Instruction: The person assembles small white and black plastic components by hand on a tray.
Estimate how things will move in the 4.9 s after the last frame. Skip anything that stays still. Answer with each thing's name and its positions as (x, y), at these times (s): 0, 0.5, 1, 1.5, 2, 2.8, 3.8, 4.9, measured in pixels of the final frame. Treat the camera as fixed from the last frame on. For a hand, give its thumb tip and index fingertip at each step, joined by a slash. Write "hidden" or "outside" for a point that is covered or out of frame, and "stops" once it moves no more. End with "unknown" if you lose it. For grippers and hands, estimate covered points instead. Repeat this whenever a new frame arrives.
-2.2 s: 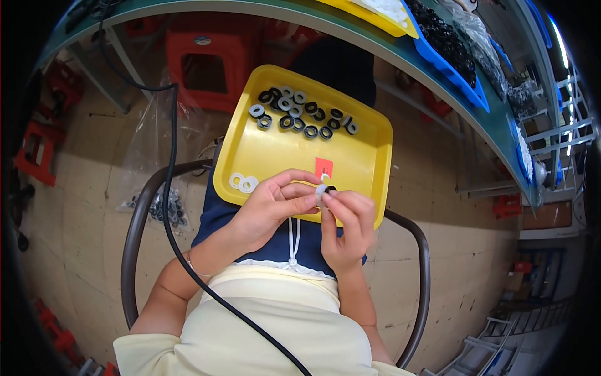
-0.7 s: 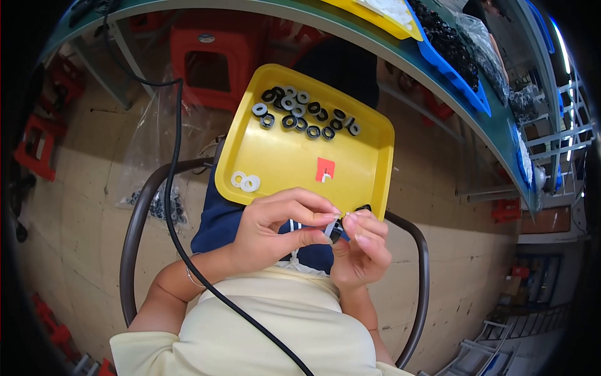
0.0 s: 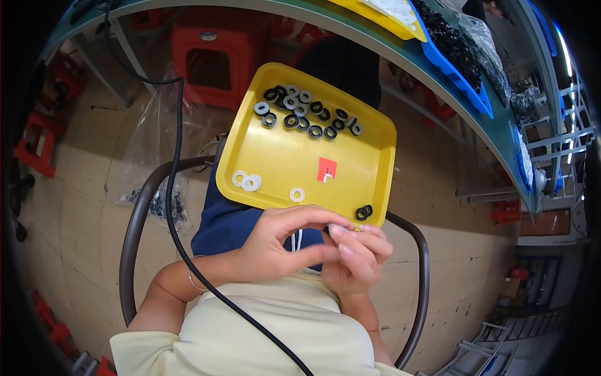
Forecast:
black plastic ring: (331, 227) (326, 218) (346, 119) (338, 109) stops
white plastic washer: (331, 220) (328, 210) (346, 116) (338, 106) stops
black plastic ring: (361, 214) (361, 214) (361, 214) (361, 214) (359, 202) (344, 223) (340, 234) (323, 226)
white plastic washer: (253, 182) (253, 182) (256, 183) (258, 184) (303, 190) (336, 212) (333, 227) (325, 222)
left hand: (330, 247)/(342, 224) (320, 215)/(326, 204) (284, 167)/(284, 136) (254, 184)/(253, 174) (298, 182)/(303, 177) (325, 225)/(336, 196) (324, 233)/(326, 214) (319, 229)/(324, 214)
right hand: (326, 240)/(338, 248) (322, 223)/(339, 211) (353, 123)/(356, 117) (377, 191)/(378, 186) (354, 204)/(357, 196) (334, 229)/(348, 209) (331, 236)/(351, 233) (323, 226)/(340, 222)

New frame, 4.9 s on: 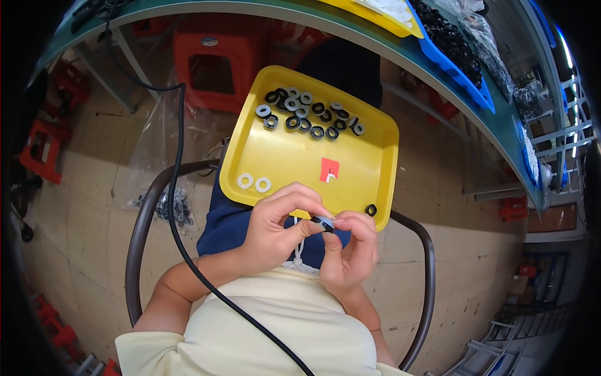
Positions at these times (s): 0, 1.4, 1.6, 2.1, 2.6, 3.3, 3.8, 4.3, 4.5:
black plastic ring: (371, 210) (358, 202) (345, 201) (344, 211) (366, 198) (368, 160) (336, 180) (339, 183) (352, 187)
white plastic washer: (263, 184) (304, 193) (319, 208) (332, 200) (372, 178) (343, 177) (326, 177) (326, 175) (345, 184)
left hand: (321, 228)/(325, 213) (301, 189)/(306, 179) (315, 202)/(323, 194) (326, 222)/(338, 209) (300, 183)/(300, 170) (266, 178)/(267, 174) (309, 192)/(320, 168) (324, 183)/(331, 168) (333, 199)/(348, 175)
right hand: (325, 225)/(341, 220) (357, 208)/(361, 198) (345, 213)/(348, 201) (336, 220)/(354, 204) (365, 207)/(372, 192) (370, 164)/(375, 155) (336, 186)/(342, 172) (338, 191)/(347, 177) (344, 196)/(359, 182)

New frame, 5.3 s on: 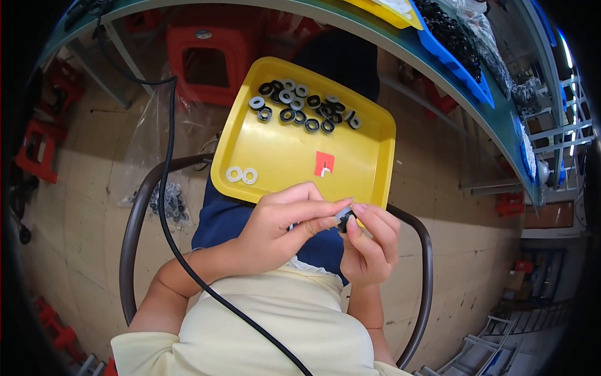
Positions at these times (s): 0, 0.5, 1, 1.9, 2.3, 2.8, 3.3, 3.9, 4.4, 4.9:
yellow plastic tray: (305, 139) (305, 139) (305, 139) (316, 137) (315, 137) (315, 138) (319, 136) (314, 137) stops
black plastic ring: (347, 222) (334, 235) (353, 170) hidden hidden hidden hidden hidden hidden hidden
white plastic washer: (343, 215) (337, 229) (353, 165) hidden hidden hidden hidden hidden hidden hidden
handful of white washers: hidden hidden hidden hidden outside outside outside (282, 146) (254, 168) (260, 173)
left hand: (330, 229)/(348, 203) (324, 231)/(331, 219) (287, 161)/(290, 119) (244, 132)/(239, 97) (244, 131)/(240, 96) (244, 132)/(240, 98) (248, 131)/(242, 97) (246, 116)/(258, 111) (254, 121)/(266, 127) (263, 127)/(264, 138)
right hand: (338, 222)/(346, 220) (330, 239)/(350, 224) (348, 168)/(353, 164) outside outside outside outside (269, 149)/(277, 137) (251, 175)/(252, 148) (275, 160)/(265, 147)

